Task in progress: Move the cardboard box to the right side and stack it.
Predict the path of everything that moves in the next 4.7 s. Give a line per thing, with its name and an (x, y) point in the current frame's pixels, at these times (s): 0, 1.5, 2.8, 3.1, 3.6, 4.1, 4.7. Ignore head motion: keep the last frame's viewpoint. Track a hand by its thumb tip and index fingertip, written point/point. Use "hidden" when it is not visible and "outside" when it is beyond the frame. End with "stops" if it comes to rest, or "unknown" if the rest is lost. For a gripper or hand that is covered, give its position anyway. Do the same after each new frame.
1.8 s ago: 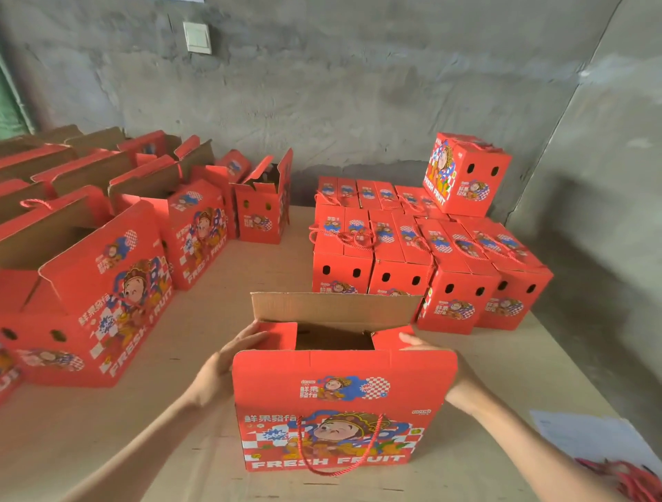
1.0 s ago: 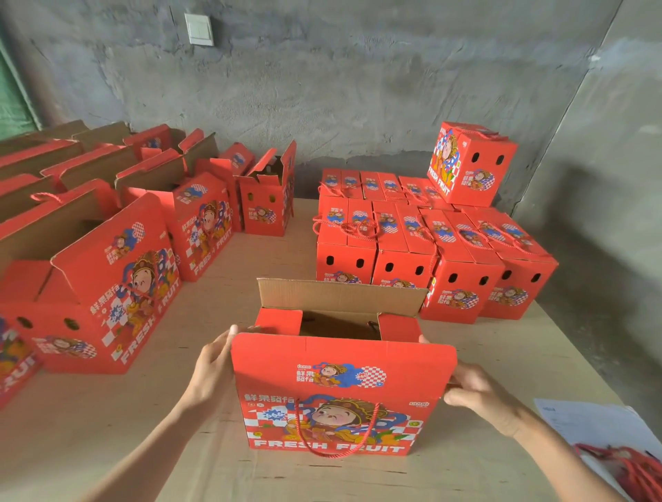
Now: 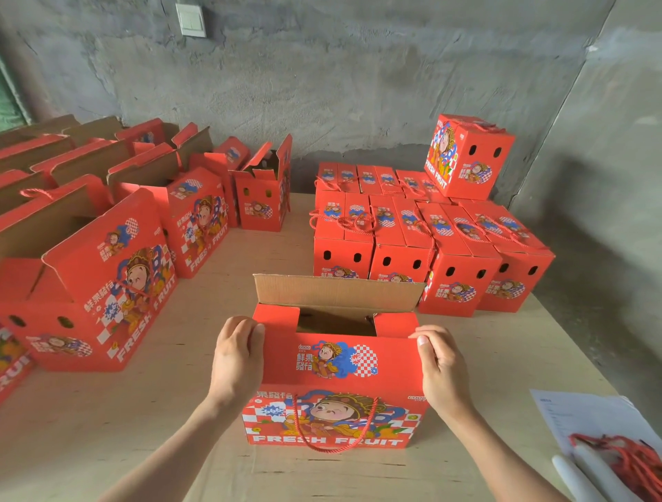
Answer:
red cardboard fruit box with rope handles: (334, 373) (336, 374) (337, 376) (335, 375) (335, 372) (343, 367) (332, 345)
left hand: (254, 326)/(258, 336) (258, 330)/(266, 313) (320, 339)/(324, 301) (319, 333)/(324, 299) (317, 326)/(328, 299) (293, 359)/(280, 318) (283, 302)/(276, 286)
right hand: (425, 338)/(413, 340) (398, 338)/(416, 291) (384, 339)/(368, 306) (382, 338)/(367, 306) (380, 349)/(364, 316) (387, 339)/(370, 321) (386, 332)/(379, 317)

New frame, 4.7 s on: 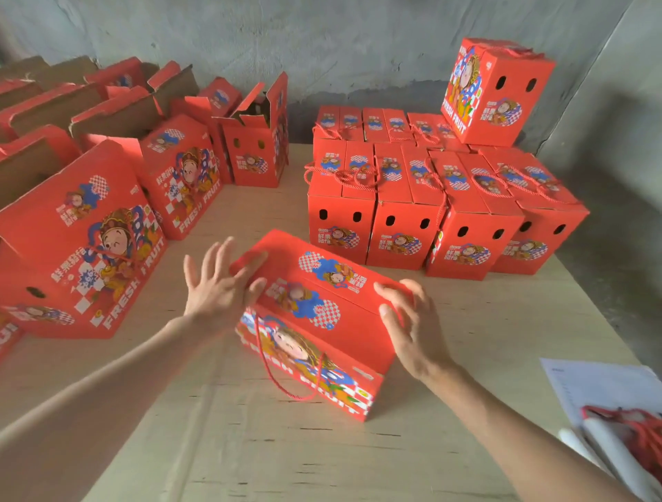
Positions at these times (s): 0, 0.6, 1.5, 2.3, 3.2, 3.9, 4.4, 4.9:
red cardboard fruit box with rope handles: (316, 323) (329, 332) (334, 335) (333, 340) (329, 324) (327, 316) (359, 209) (444, 99)
left hand: (265, 271)/(261, 251) (342, 312)/(314, 266) (287, 309)/(286, 322) (284, 244)/(282, 263) (277, 262)/(285, 250) (301, 294)/(304, 270) (349, 194)/(344, 67) (448, 119)/(458, 57)
right hand: (382, 305)/(376, 287) (332, 393)/(362, 317) (360, 213)/(350, 215) (312, 209)/(308, 211) (302, 167)/(303, 170) (314, 181)/(308, 190) outside outside

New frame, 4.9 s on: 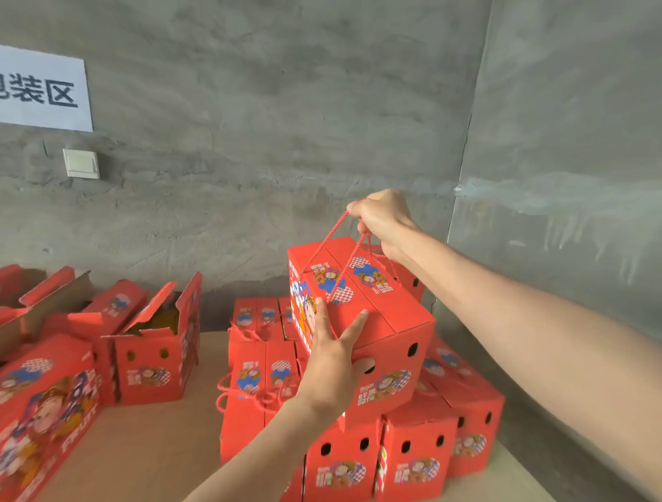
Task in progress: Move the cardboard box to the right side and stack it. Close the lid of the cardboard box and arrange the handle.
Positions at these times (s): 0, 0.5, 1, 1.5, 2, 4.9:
red cardboard fruit box with rope handles: (359, 326) (365, 305) (355, 292) (349, 289) stops
left hand: (369, 354)/(365, 302) (336, 332)/(354, 302) (330, 371)/(323, 355) (321, 376)/(321, 359) (75, 481)/(79, 492) unknown
right hand: (351, 212)/(354, 216) (374, 328)/(360, 289) (364, 322)/(344, 296) (331, 340)/(326, 327) (230, 417)/(221, 419) unknown

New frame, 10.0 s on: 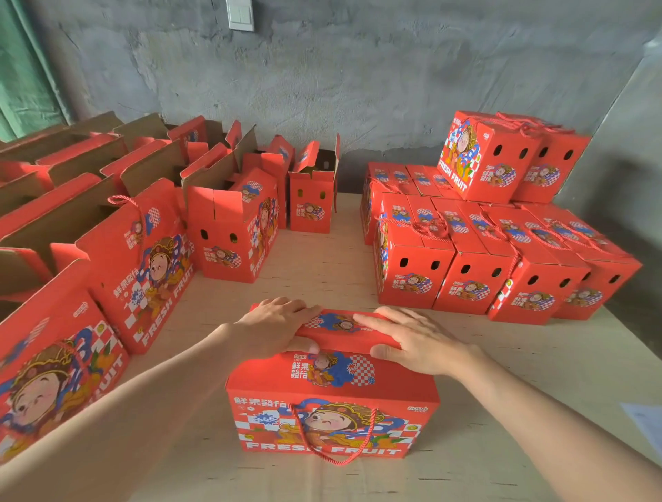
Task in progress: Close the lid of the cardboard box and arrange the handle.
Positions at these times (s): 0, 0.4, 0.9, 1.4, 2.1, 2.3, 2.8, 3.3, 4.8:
red cardboard fruit box with rope handles: (331, 381) (329, 382) (330, 381) (330, 380) (333, 382) (330, 380) (330, 362) (333, 373) (339, 384)
left hand: (321, 346)/(321, 303) (319, 342)/(323, 302) (309, 336)/(327, 308) (309, 328)/(323, 302) (280, 354)/(277, 313) (330, 388)/(318, 377) (313, 320)/(324, 296) (338, 310)/(329, 277) (305, 271)/(304, 286)
right hand: (372, 350)/(353, 314) (371, 350)/(352, 314) (373, 343)/(354, 315) (360, 364)/(340, 330) (383, 359)/(363, 329) (393, 328)/(376, 307) (376, 362)/(381, 322) (342, 386)/(374, 343) (332, 263)/(327, 263)

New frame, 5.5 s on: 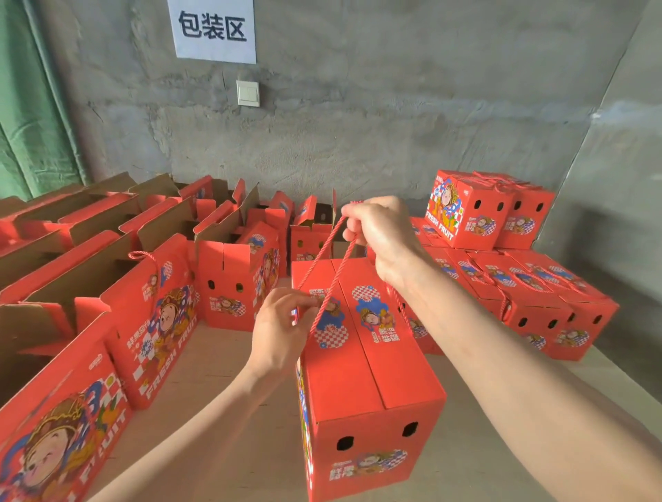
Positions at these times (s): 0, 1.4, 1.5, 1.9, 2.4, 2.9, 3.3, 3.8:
red cardboard fruit box with rope handles: (362, 378) (374, 354) (389, 340) (438, 239) (461, 212) (456, 222) (447, 216) (443, 209)
left hand: (308, 308)/(318, 301) (368, 368)/(341, 292) (389, 379)/(345, 266) (444, 287)/(409, 211) (442, 240)/(425, 204) (404, 270)/(403, 260) (399, 274)/(402, 269) (397, 274)/(402, 253)
right hand: (344, 212)/(349, 222) (372, 206)/(373, 206) (383, 176)/(385, 175) (456, 128)/(458, 137) (471, 168)/(477, 180) (468, 252)/(443, 223) (429, 261)/(428, 228) (415, 265)/(411, 251)

